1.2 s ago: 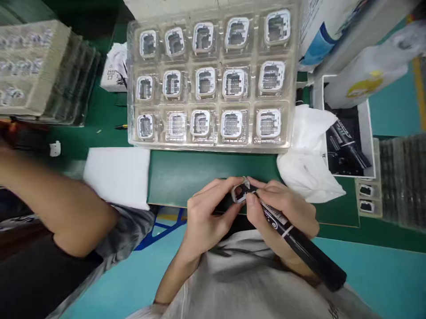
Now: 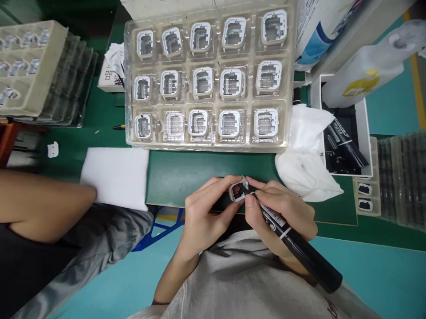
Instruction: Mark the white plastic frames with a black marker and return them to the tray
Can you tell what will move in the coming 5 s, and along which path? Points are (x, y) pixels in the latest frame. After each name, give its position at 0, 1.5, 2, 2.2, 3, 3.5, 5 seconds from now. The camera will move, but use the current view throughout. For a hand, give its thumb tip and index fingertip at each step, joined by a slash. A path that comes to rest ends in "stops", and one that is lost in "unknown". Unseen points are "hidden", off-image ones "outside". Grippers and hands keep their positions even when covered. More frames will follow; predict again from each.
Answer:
black marker: (293, 240) (297, 246) (296, 250) (298, 252) (305, 248) (306, 249) (303, 251)
white plastic frame: (238, 190) (237, 192) (237, 189) (237, 189) (214, 176) (171, 123) (171, 126)
left hand: (239, 197)/(245, 181) (246, 202)/(243, 178) (243, 196)/(241, 178) (243, 196)/(241, 177) (221, 188)/(210, 163) (180, 135)/(172, 97) (203, 145)/(206, 136)
right hand: (246, 194)/(248, 202) (247, 200)/(249, 211) (249, 202)/(249, 210) (249, 202)/(249, 210) (254, 199)/(260, 210) (256, 201)/(261, 212) (252, 203)/(258, 215)

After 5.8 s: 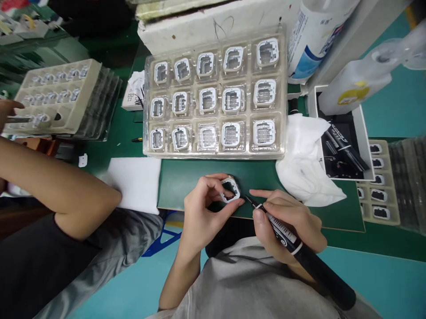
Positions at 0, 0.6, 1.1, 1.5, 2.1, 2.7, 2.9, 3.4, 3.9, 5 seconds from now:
black marker: (300, 250) (296, 242) (294, 243) (299, 247) (307, 253) (294, 246) (295, 246) (298, 245) (302, 245) (301, 240)
white plastic frame: (230, 189) (240, 192) (239, 194) (235, 186) (241, 185) (244, 190) (244, 190) (246, 191) (247, 191) (244, 193)
left hand: (243, 199)/(226, 194) (249, 202)/(242, 182) (249, 204)/(243, 187) (246, 198)/(240, 168) (254, 189)/(255, 188) (258, 196)/(254, 196) (254, 194)/(250, 201) (252, 193)/(250, 205) (250, 195)/(248, 207) (250, 197)/(247, 206)
right hand: (255, 207)/(257, 216) (251, 205)/(252, 207) (250, 204)/(252, 207) (253, 207)/(254, 210) (260, 212)/(264, 222) (256, 200)/(256, 208) (257, 199)/(257, 207) (255, 200)/(258, 207) (260, 200)/(262, 209) (254, 197)/(255, 206)

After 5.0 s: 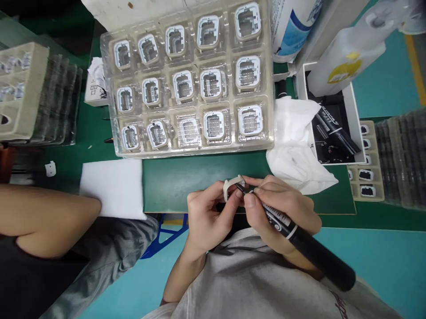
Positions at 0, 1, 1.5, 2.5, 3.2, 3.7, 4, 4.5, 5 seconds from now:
left hand: (241, 191)/(239, 201) (249, 189)/(247, 191) (245, 191)/(235, 205) (246, 191)/(236, 204) (247, 190)/(233, 206) (247, 191)/(233, 207) (241, 190)/(231, 208) (245, 191)/(246, 193) (244, 192)/(238, 204)
right hand: (245, 192)/(245, 203) (247, 196)/(252, 210) (248, 192)/(249, 204) (246, 193)/(248, 206) (246, 191)/(247, 203) (247, 192)/(248, 203) (247, 194)/(248, 205) (249, 198)/(256, 212) (249, 195)/(251, 207)

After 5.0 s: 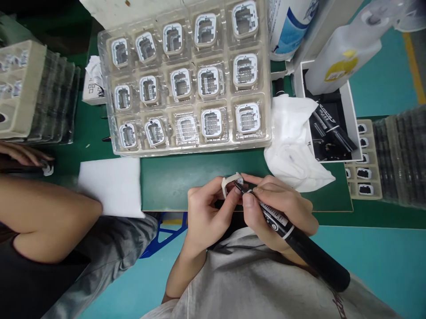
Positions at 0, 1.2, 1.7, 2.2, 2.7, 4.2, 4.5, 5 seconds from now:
black marker: (292, 235) (290, 246) (289, 242) (288, 241) (286, 238) (284, 243) stops
left hand: (242, 190)/(237, 202) (241, 188)/(242, 191) (241, 188)/(237, 201) (241, 190)/(231, 205) (238, 189)/(228, 205) (238, 187)/(234, 199) (238, 188)/(230, 204) (238, 187)/(227, 206)
right hand: (247, 192)/(248, 203) (246, 198)/(245, 212) (247, 197)/(246, 207) (242, 195)/(242, 207) stops

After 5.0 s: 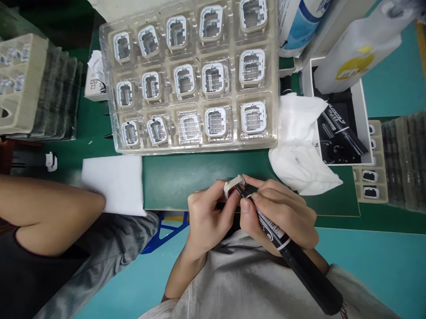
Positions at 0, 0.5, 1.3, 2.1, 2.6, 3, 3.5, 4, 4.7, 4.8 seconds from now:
left hand: (241, 189)/(230, 208) (241, 189)/(229, 209) (246, 192)/(242, 200) (243, 193)/(233, 208) (242, 193)/(229, 210) (247, 190)/(246, 198) (246, 191)/(236, 206) (248, 193)/(232, 209) (249, 193)/(238, 205) (249, 192)/(237, 206)

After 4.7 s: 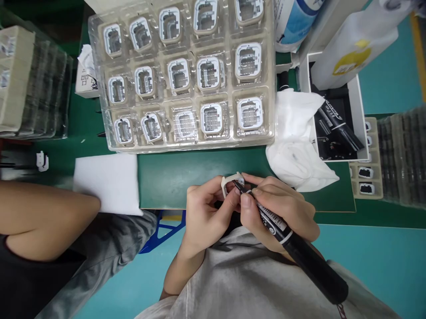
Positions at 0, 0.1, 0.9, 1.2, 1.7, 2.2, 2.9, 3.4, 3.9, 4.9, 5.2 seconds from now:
black marker: (290, 241) (290, 241) (293, 244) (290, 241) (290, 241) (291, 241) (296, 245) (300, 250) (304, 248) (311, 245) (309, 244)
white plastic frame: (232, 184) (232, 184) (232, 184) (233, 184) (233, 184) (234, 184) (232, 185) (222, 183) (219, 182) (224, 178) (226, 177)
left hand: (246, 190)/(235, 203) (246, 190)/(235, 203) (247, 188)/(241, 199) (249, 193)/(235, 204) (243, 191)/(235, 204) (243, 189)/(233, 204) (247, 189)/(241, 199) (234, 182)/(235, 187) (233, 182)/(229, 190) (240, 176)/(234, 181) (240, 177)/(235, 181)
right hand: (244, 192)/(246, 205) (244, 192)/(246, 204) (247, 197)/(246, 207) (244, 191)/(244, 203) (244, 193)/(244, 204) (243, 191)/(243, 204) (248, 196)/(248, 207) (251, 205)/(249, 212) unknown

